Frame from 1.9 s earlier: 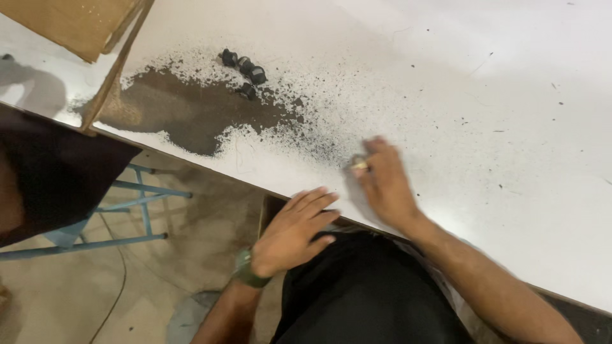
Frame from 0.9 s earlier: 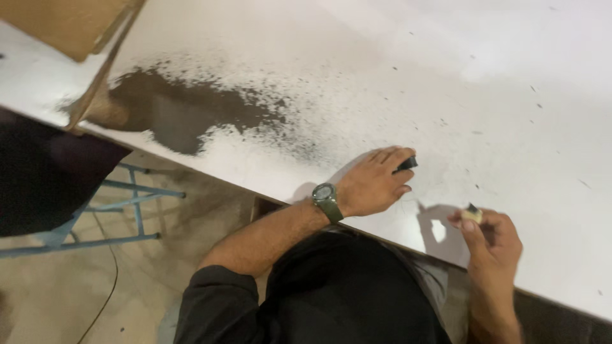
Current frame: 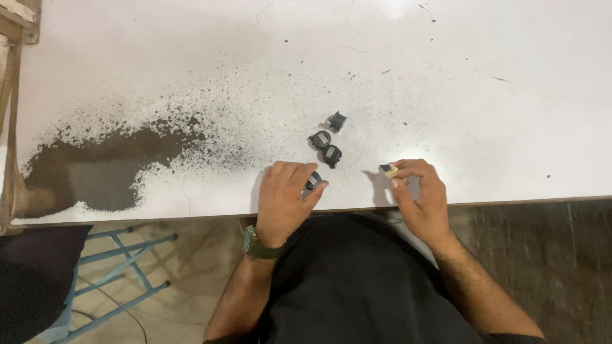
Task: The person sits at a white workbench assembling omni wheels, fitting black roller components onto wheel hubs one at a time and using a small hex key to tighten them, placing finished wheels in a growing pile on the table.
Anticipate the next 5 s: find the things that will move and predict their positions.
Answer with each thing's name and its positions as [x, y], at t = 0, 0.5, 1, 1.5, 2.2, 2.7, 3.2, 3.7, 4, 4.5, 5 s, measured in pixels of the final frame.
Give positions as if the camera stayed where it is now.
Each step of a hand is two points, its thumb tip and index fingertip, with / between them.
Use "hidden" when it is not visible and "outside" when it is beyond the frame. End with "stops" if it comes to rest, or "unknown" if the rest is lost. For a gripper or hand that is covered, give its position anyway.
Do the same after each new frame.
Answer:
small blade with yellowish taped handle: [389, 170] [359, 171] [354, 175] [363, 174] [358, 203] [360, 204] [349, 200] [357, 196] [360, 172] [362, 178] [365, 178]
black plastic spool: [312, 181] [347, 184] [341, 194] [346, 186] [343, 183] [344, 182] [342, 182] [345, 184] [344, 186] [347, 192] [351, 191]
left hand: [328, 186]/[318, 166] [350, 174]/[336, 181] [331, 208]/[337, 187] [338, 199]/[339, 188] [335, 196]/[332, 187] [338, 191]/[338, 185] [334, 194]/[332, 187] [327, 193]/[325, 187] [341, 189]/[332, 180] [335, 194]/[333, 183] [338, 200]/[339, 196]
right hand: [394, 181]/[398, 174] [348, 202]/[353, 175] [346, 203]/[349, 183] [350, 199]/[358, 182] [354, 201]/[354, 194] [352, 202]/[355, 195] [349, 205]/[352, 202] [356, 204]/[352, 205] [350, 200]/[355, 179] [349, 203]/[358, 186] [351, 202]/[362, 186]

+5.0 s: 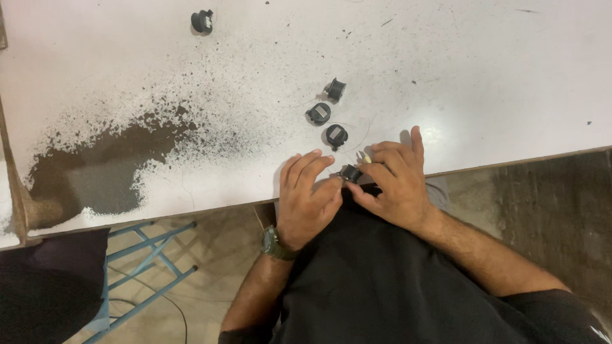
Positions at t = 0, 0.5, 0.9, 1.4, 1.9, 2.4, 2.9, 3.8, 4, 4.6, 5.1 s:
small blade with yellowish taped handle: [364, 158] [365, 156] [370, 195] [367, 190] [365, 184] [367, 179] [400, 142] [380, 145] [381, 147] [384, 180] [380, 184]
black plastic spool: [350, 174] [351, 175] [358, 176] [359, 176] [359, 175] [364, 171] [440, 97] stops
black plastic spool: [336, 136] [336, 136] [336, 136] [336, 136] [336, 136] [336, 136] [348, 134] [366, 160] stops
left hand: [336, 185]/[337, 182] [336, 180]/[333, 178] [349, 187]/[341, 185] [348, 185]/[341, 184] [349, 185]/[342, 184] [351, 189]/[346, 185] [357, 141]/[343, 134] [358, 179]/[359, 167] [348, 184]/[347, 178] [360, 181]/[356, 171] [353, 177]/[352, 170]
right hand: [352, 185]/[361, 167] [355, 187]/[362, 168] [363, 193]/[364, 186] [366, 192]/[368, 188] [363, 190]/[366, 187] [368, 187]/[371, 182] [401, 161]/[390, 151] [369, 176]/[377, 154] [368, 176]/[377, 157] [383, 186]/[389, 176] [372, 183]/[373, 175]

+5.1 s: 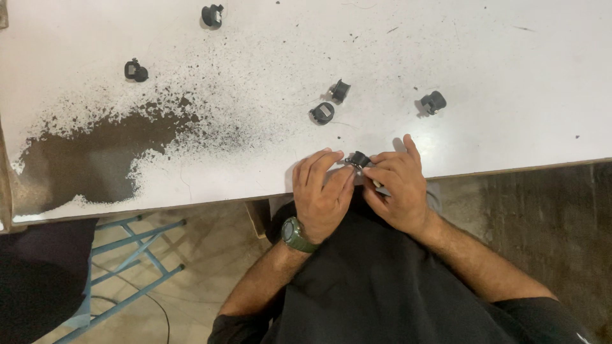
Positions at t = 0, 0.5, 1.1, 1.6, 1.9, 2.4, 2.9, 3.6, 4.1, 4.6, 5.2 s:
small blade with yellowish taped handle: [375, 182] [376, 182] [370, 183] [382, 151] [375, 143] [375, 149] [374, 151] [377, 190] [415, 146] [375, 151] [368, 147]
black plastic spool: [358, 160] [359, 159] [358, 159] [357, 158] [359, 159] [362, 165] [362, 169] [362, 170] [401, 136] stops
black plastic spool: [322, 113] [322, 113] [322, 113] [322, 113] [322, 113] [322, 113] [322, 113] [322, 113] [331, 114] [355, 162] [356, 167]
left hand: [349, 173]/[349, 166] [353, 169]/[351, 164] [348, 172]/[348, 164] [348, 175]/[335, 152] [345, 171]/[343, 163] [349, 175]/[350, 169] [348, 174]/[344, 172] [353, 178]/[346, 177] [336, 127]/[329, 98] [359, 178]/[355, 152] [352, 180]/[360, 152]
right hand: [367, 181]/[368, 172] [367, 181]/[369, 173] [365, 177]/[365, 175] [382, 166]/[374, 160] [363, 172]/[367, 151] [364, 178]/[369, 160] [367, 181]/[368, 161] [367, 186]/[369, 179] [416, 157]/[405, 151] [368, 169]/[370, 160] [357, 181]/[361, 156]

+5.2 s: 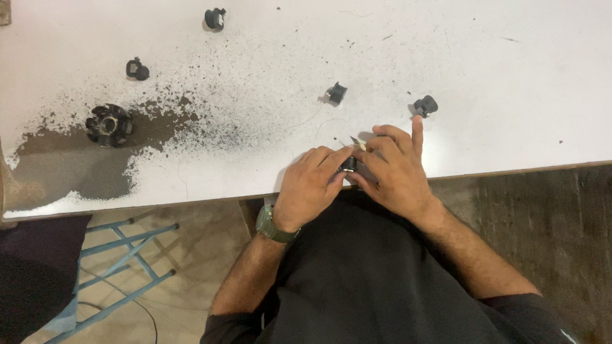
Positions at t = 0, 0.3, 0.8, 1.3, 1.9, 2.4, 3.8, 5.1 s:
small blade with yellowish taped handle: [360, 144] [367, 144] [368, 143] [365, 143] [364, 182] [365, 183] [363, 165] [359, 152]
left hand: [344, 176]/[351, 148] [354, 177]/[354, 169] [346, 178]/[351, 156] [343, 173]/[342, 166] [340, 177]/[335, 166] [338, 174]/[338, 171] [339, 179]/[333, 170] [334, 174]/[330, 173]
right hand: [349, 178]/[353, 153] [357, 172]/[364, 154] [354, 174]/[360, 151] [353, 172]/[361, 153] [360, 183]/[358, 175] [359, 181]/[357, 173] [366, 177]/[353, 171] [350, 179]/[355, 159]

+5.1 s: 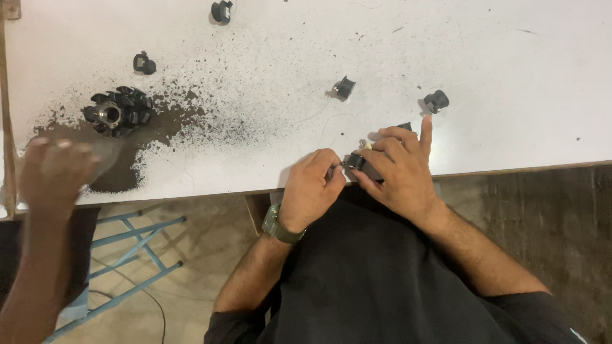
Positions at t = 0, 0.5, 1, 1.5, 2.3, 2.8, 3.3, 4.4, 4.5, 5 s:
small blade with yellowish taped handle: [364, 145] [373, 179] [374, 181] [405, 144] [378, 142] [378, 144] [380, 144] [407, 125] [414, 135] [394, 172]
black plastic spool: [354, 161] [362, 163] [362, 163] [397, 104] stops
black plastic spool: [343, 88] [343, 88] [343, 88] [343, 88] [361, 156] [363, 158] [359, 158] [374, 146] [372, 147] [378, 151]
left hand: [339, 168]/[335, 167] [352, 172]/[344, 171] [353, 174]/[345, 173] [350, 118]/[333, 83] [346, 167]/[349, 146] [367, 176]/[371, 166] [365, 191]/[346, 177] [375, 165]/[363, 152] [376, 166]/[362, 148] [369, 167]/[368, 158]
right hand: [355, 173]/[360, 153] [367, 178]/[369, 171] [367, 176]/[370, 171] [406, 150]/[405, 147] [368, 169]/[369, 150] [371, 173]/[371, 154] [366, 170]/[372, 151] [398, 154]/[404, 143] [405, 154]/[406, 148] [388, 168]/[391, 161]

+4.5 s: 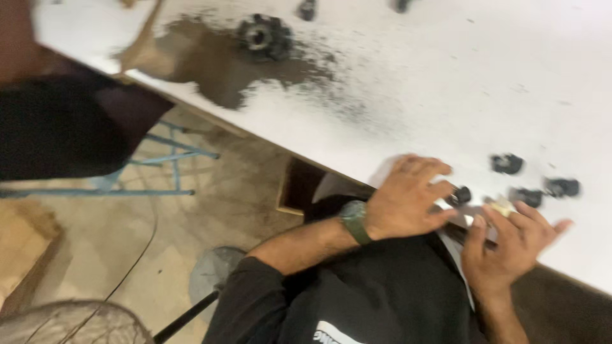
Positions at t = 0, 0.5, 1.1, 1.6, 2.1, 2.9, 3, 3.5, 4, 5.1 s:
small blade with yellowish taped handle: [500, 206] [464, 229] [464, 231] [459, 222] [463, 216] [477, 203] [470, 203] [476, 202] [477, 202] [475, 227]
black plastic spool: [460, 196] [462, 202] [465, 202] [462, 201] [462, 202] [463, 214] [459, 217] [461, 214] [462, 212] [475, 210]
left hand: [451, 214]/[448, 191] [444, 212]/[450, 203] [453, 208]/[457, 204] [446, 207]/[446, 203] [437, 210]/[445, 202] [454, 205]/[458, 199] [455, 205]/[460, 200] [441, 211]/[445, 209] [447, 205]/[448, 201] [456, 220]/[450, 212]
right hand: [478, 219]/[484, 214] [457, 222]/[469, 218] [456, 223]/[465, 217] [454, 224]/[462, 223] [459, 220]/[462, 212] [448, 223]/[469, 208] [445, 228]/[464, 209] [448, 224]/[469, 207] [448, 223]/[467, 206] [468, 228]/[474, 223]

